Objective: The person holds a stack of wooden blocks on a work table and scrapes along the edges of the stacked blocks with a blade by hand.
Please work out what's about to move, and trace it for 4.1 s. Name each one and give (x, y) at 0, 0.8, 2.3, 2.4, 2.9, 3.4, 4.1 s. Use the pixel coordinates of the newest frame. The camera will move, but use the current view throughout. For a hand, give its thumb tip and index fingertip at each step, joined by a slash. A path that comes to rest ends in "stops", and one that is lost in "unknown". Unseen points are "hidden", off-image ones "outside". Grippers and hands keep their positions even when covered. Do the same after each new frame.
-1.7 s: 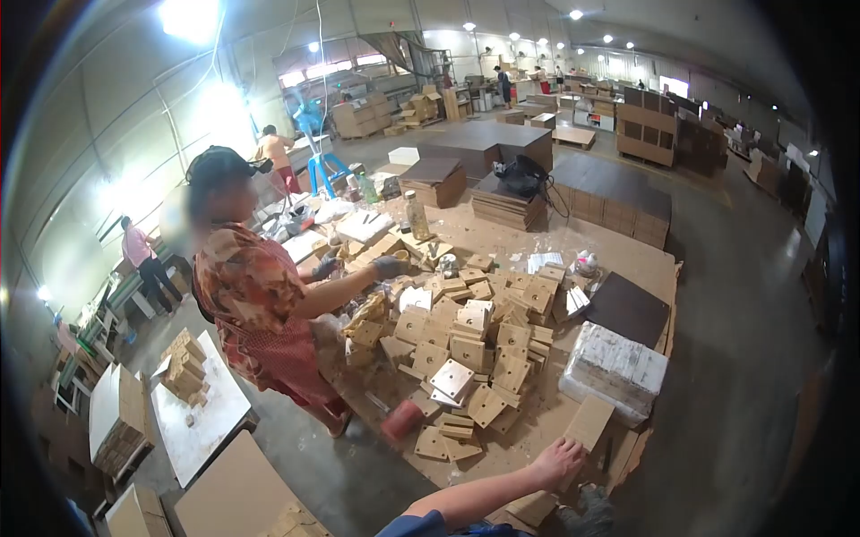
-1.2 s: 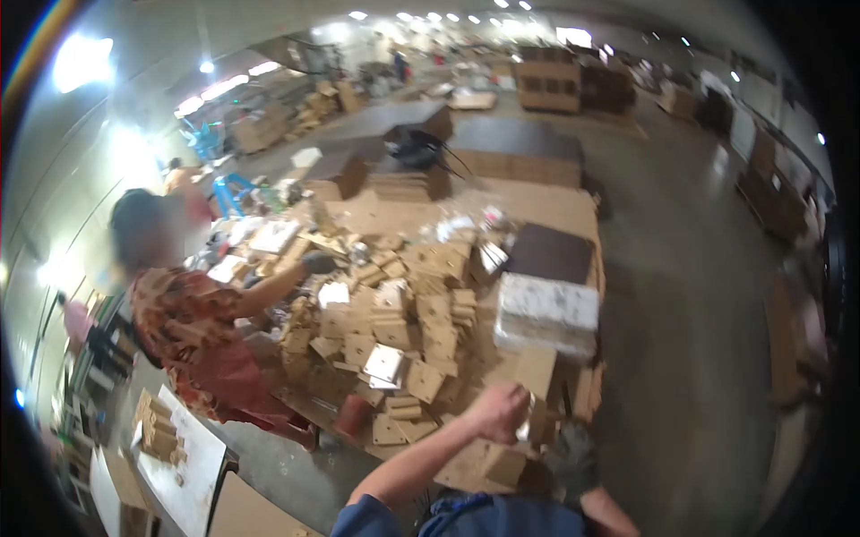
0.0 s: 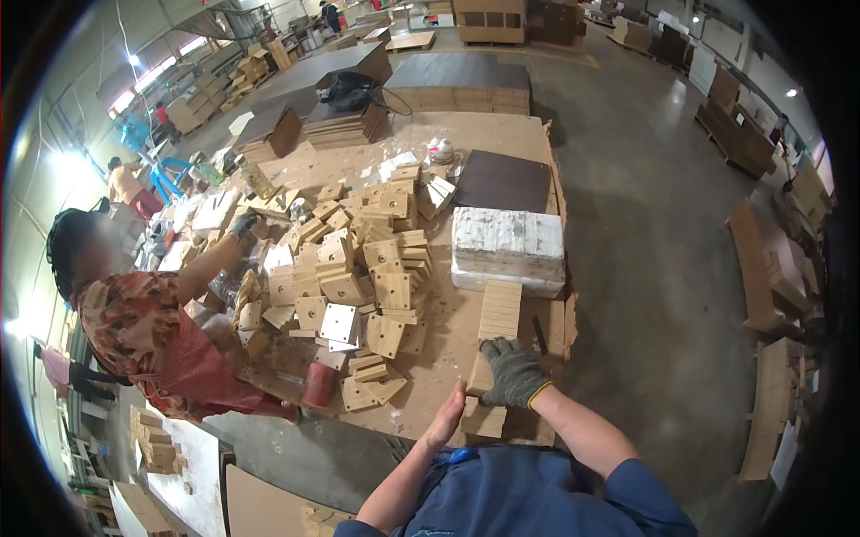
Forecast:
stack of wooden blocks: (494, 336) (498, 329) (501, 310) (499, 317) (494, 350) (493, 351) (522, 292)
left hand: (460, 392)/(460, 380) (494, 342)/(499, 308) (498, 341)/(491, 291) (489, 344)/(476, 303) (473, 325)/(462, 315) (507, 305)/(509, 284) (516, 314)/(512, 278)
right hand: (479, 398)/(489, 343) (491, 395)/(505, 354) (517, 342)/(528, 285) (511, 344)/(522, 288) (507, 355)/(510, 316) (527, 359)/(539, 334) (532, 321)/(552, 270)

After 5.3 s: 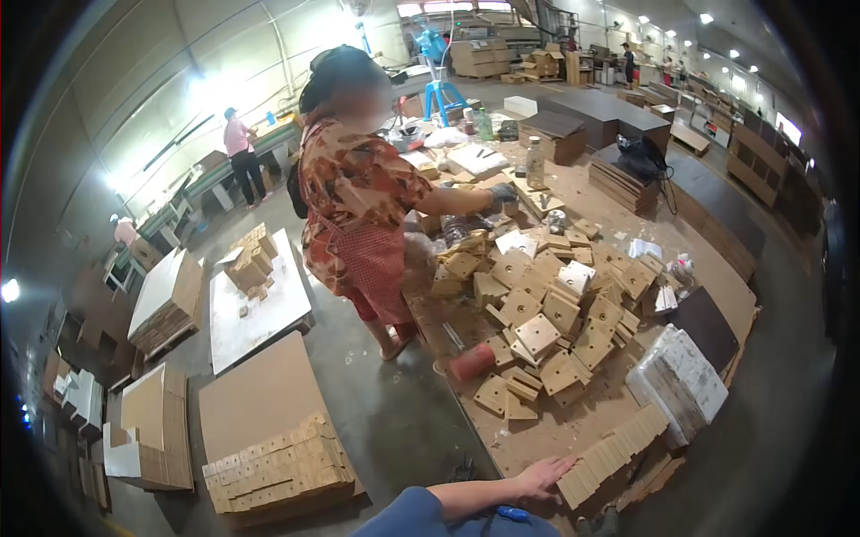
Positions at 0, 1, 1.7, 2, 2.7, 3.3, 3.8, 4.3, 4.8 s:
stack of wooden blocks: (611, 454) (608, 453) (621, 447) (626, 446) (627, 448) (679, 436) stops
left hand: (555, 500)/(576, 454) (565, 455)/(576, 430) (635, 417)/(631, 414) (653, 405)/(647, 403) (653, 407)/(647, 404) (669, 415)/(670, 421) (667, 431)/(666, 438) (666, 448)/(663, 452) (663, 457)/(662, 460)
right hand: (581, 519)/(609, 504) (572, 505)/(604, 488) (620, 444)/(652, 449) (646, 431)/(663, 426) (644, 432)/(665, 430) (665, 430)/(681, 422) (667, 448)/(677, 443) (661, 461)/(675, 456) (666, 468)/(679, 462)

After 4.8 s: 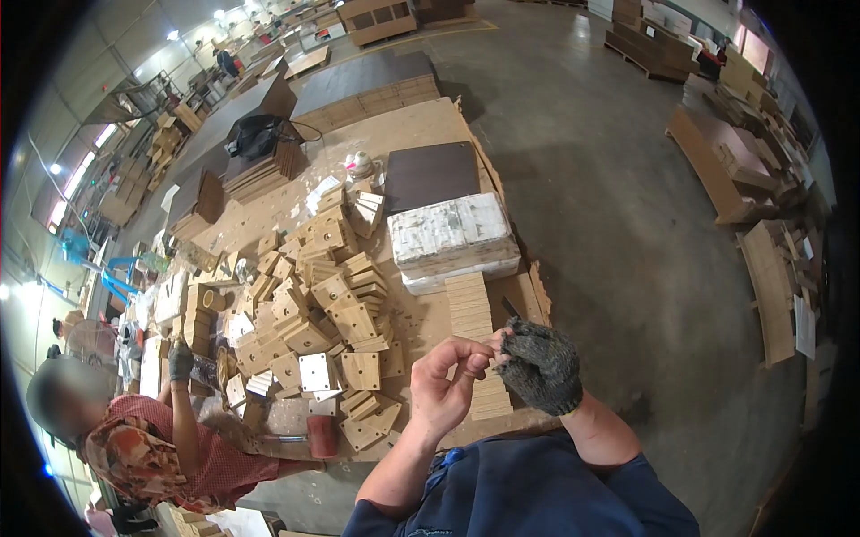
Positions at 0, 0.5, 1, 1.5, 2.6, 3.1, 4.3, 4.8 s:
stack of wooden blocks: (473, 325) (473, 325) (473, 325) (473, 325) (475, 347) (476, 345) stops
left hand: (483, 355)/(486, 356) (484, 358)/(476, 356) (473, 358)/(481, 356) (479, 414)/(454, 367) unknown
right hand: (499, 356)/(502, 341) (522, 333)/(518, 318) (491, 367)/(495, 353) (513, 362)/(516, 342) (488, 411)/(484, 379) (507, 392)/(522, 351) (469, 362)/(493, 320) (467, 343)/(491, 303)

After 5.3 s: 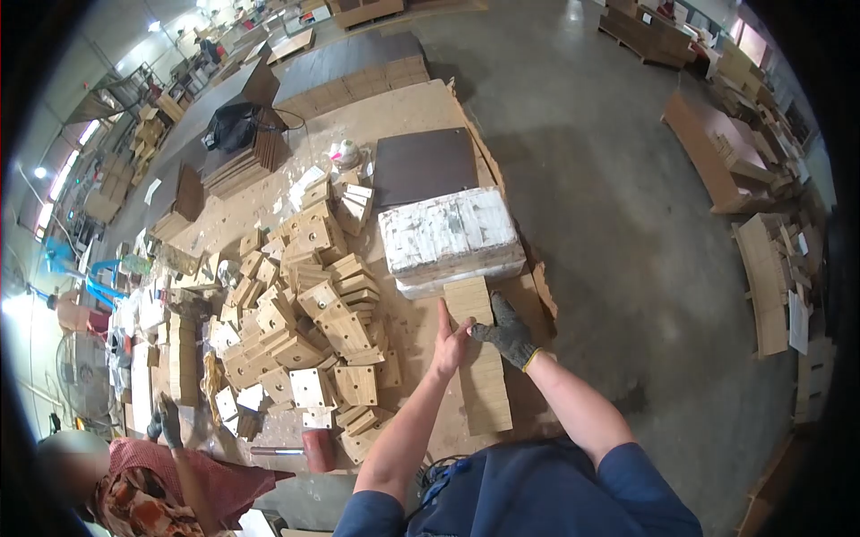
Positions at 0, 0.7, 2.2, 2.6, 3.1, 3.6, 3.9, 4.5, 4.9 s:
left hand: (472, 322)/(442, 297) (466, 319)/(442, 286) (477, 366)/(453, 346) (478, 369)/(454, 347) (490, 442)/(450, 390) (477, 430)/(452, 382) stops
right hand: (472, 328)/(489, 294) (465, 322)/(483, 279) (480, 387)/(498, 343) (480, 387)/(499, 344) (500, 441)/(518, 382) (493, 413)/(497, 383) stops

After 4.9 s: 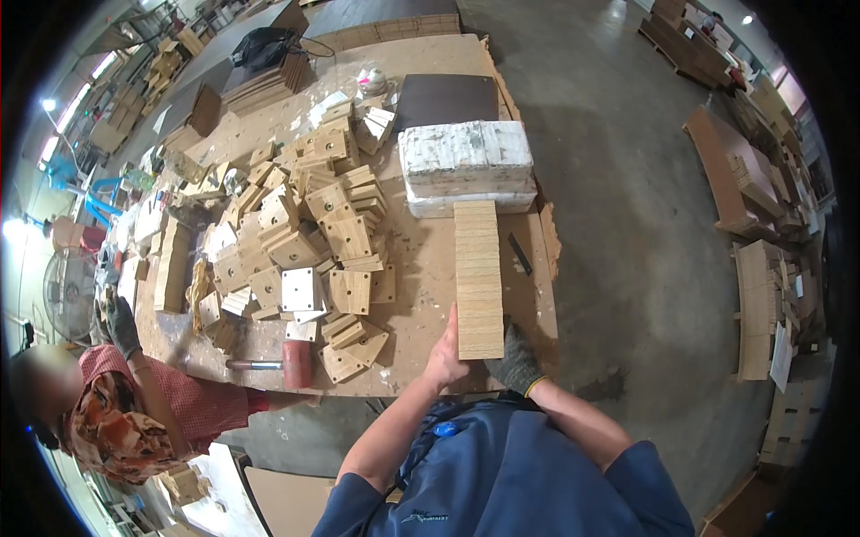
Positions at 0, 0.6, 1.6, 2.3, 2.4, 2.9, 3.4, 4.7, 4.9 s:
dark metal scraper blade: (520, 254) (520, 254) (520, 254) (536, 252) (538, 244) (474, 215) (453, 218) (455, 347) (434, 222)
left hand: (471, 355)/(450, 302) (466, 355)/(449, 301) (448, 330)/(441, 322) (490, 354)/(491, 360) (495, 353)/(494, 354) (496, 350)/(477, 343) (506, 353)/(467, 353) stops
right hand: (482, 346)/(494, 318) (483, 344)/(494, 316) (527, 260)/(539, 240) (533, 261)/(537, 257) (535, 256)/(538, 250) (496, 217)/(483, 209) (464, 217)/(461, 211) (480, 321)/(458, 322) (460, 232)/(444, 224)

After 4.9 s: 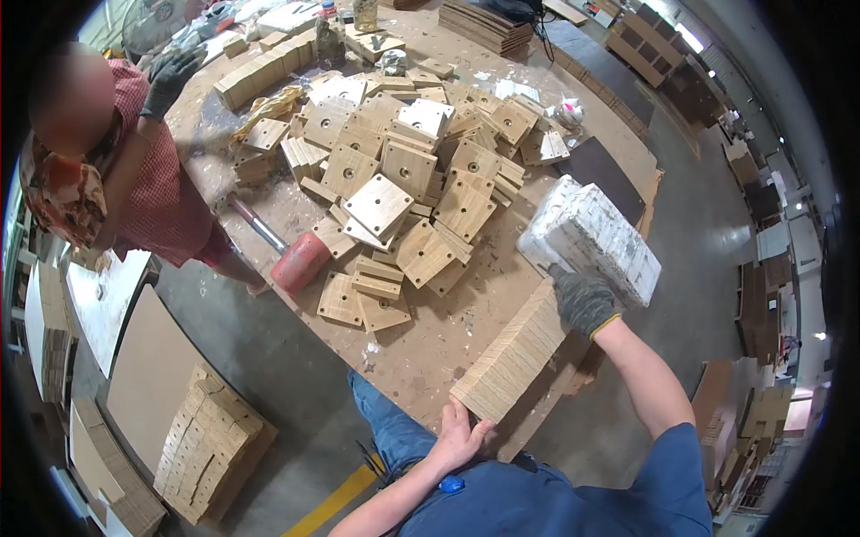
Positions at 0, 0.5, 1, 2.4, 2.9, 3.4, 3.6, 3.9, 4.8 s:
stack of wooden blocks: (513, 353) (514, 353) (523, 341) (515, 352) (525, 340) (516, 353) stops
dark metal scraper blade: (546, 273) (528, 308) (456, 409) (506, 315) (466, 393) (493, 339) (522, 313) (542, 274) (556, 273)
right hand: (557, 301)/(549, 282) (532, 344)/(524, 319) (492, 403)/(481, 391) (531, 341)/(517, 324) (508, 387)/(490, 373) (523, 355)/(509, 342) (534, 339)/(526, 326) (551, 303)/(541, 288) (552, 313)/(548, 292)

